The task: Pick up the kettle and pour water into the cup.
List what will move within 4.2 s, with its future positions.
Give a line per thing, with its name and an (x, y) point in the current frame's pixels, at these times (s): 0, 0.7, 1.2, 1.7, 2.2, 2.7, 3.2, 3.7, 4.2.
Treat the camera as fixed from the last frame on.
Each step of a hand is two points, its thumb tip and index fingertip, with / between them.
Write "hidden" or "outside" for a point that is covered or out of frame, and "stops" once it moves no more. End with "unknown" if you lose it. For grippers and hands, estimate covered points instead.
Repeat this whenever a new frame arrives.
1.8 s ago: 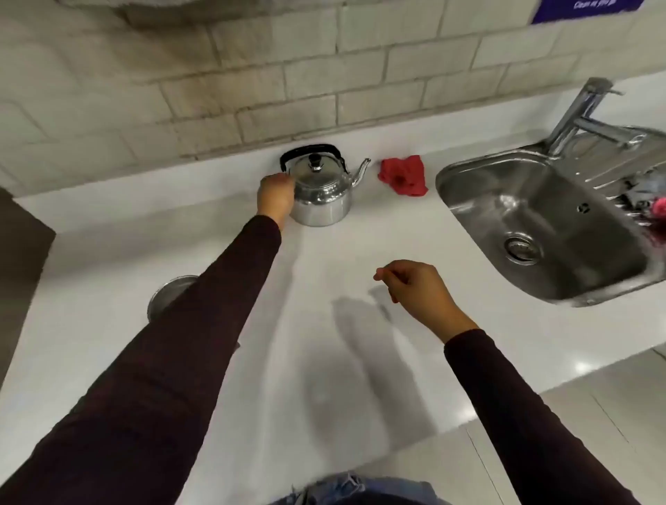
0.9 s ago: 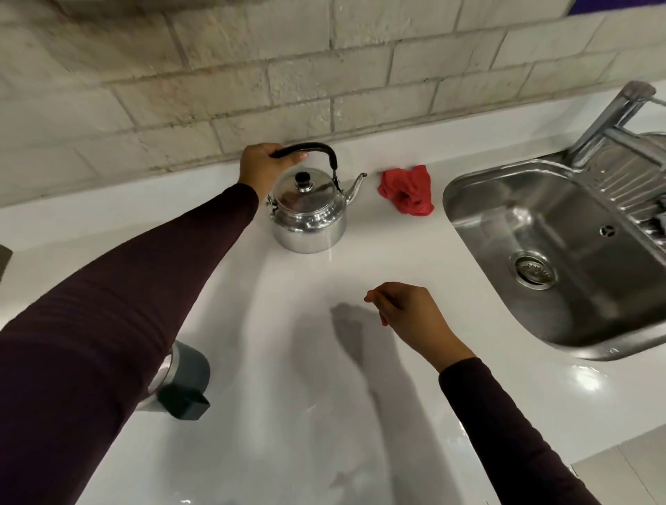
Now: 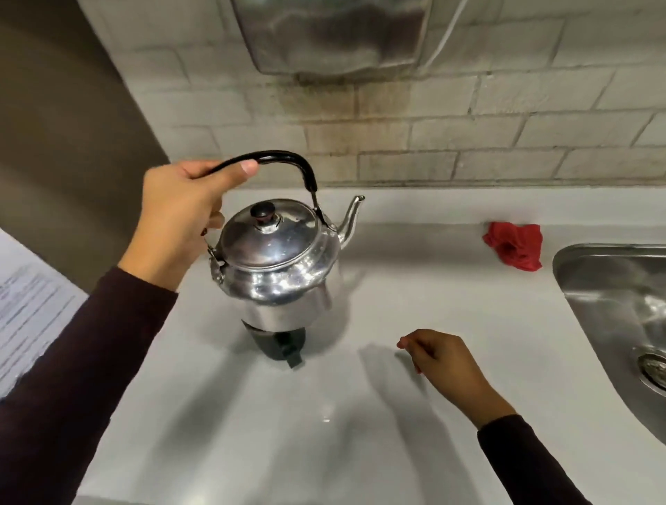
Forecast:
steel kettle with black handle: (278, 269) (98, 361) (83, 365) (80, 374) (75, 371) (68, 369) (66, 372) (89, 398) (143, 337)
left hand: (253, 160)/(249, 170) (138, 255)/(115, 255) (145, 270)/(130, 268) (151, 282)/(139, 279) (150, 279)/(141, 271) (147, 273)/(136, 268) (142, 271)/(133, 265) (87, 300)/(62, 319) (117, 264)/(107, 286)
right hand: (405, 339)/(398, 352) (348, 352)/(343, 365) (348, 355)/(343, 370) (343, 353)/(338, 369) (340, 351)/(335, 364) (339, 353)/(334, 364) (336, 355)/(333, 367) (332, 360)/(332, 370) (338, 355)/(339, 368)

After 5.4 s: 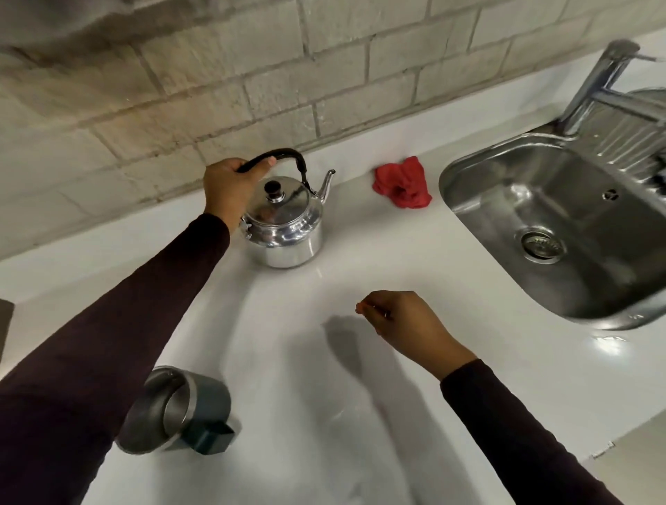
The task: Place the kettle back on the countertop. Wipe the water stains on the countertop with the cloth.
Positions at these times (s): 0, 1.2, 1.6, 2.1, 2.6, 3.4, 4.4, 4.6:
dark green metal mug: (175, 411) (175, 411) (175, 411) (175, 411) (175, 411) (161, 405) outside outside
red cloth: (403, 182) (401, 181) (393, 195) (328, 339) (296, 380) (311, 358) (269, 399) (256, 321)
left hand: (275, 155)/(256, 178) (332, 318)/(357, 321) (322, 356)/(346, 354) (289, 395)/(315, 402) (186, 460)/(185, 453) (169, 428)/(188, 465) outside outside
right hand: (362, 303)/(359, 313) (402, 205)/(399, 203) (397, 217)/(382, 210) (336, 377)/(314, 360) (304, 363)/(290, 367) (281, 384)/(267, 356) (265, 431)/(241, 441) (233, 345)/(214, 339)

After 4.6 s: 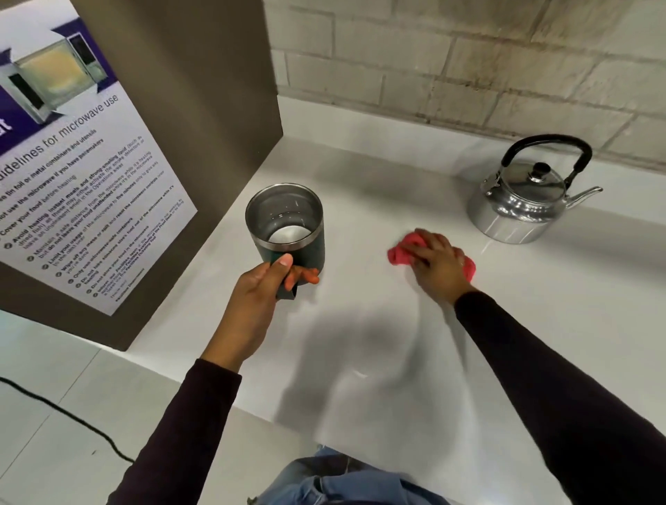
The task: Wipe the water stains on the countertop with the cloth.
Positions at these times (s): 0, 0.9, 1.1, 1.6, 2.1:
dark green metal mug: (287, 232) (353, 254) (359, 258) stops
red cloth: (430, 257) (430, 353) (431, 353) (433, 353) (521, 380)
left hand: (285, 254)/(286, 290) (350, 272)/(347, 298) (358, 276)/(354, 303) (346, 276)/(342, 289) (458, 323)/(452, 350)
right hand: (411, 259)/(399, 245) (425, 365)/(400, 362) (422, 362)/(400, 359) (423, 359)/(402, 332) (512, 376)/(498, 350)

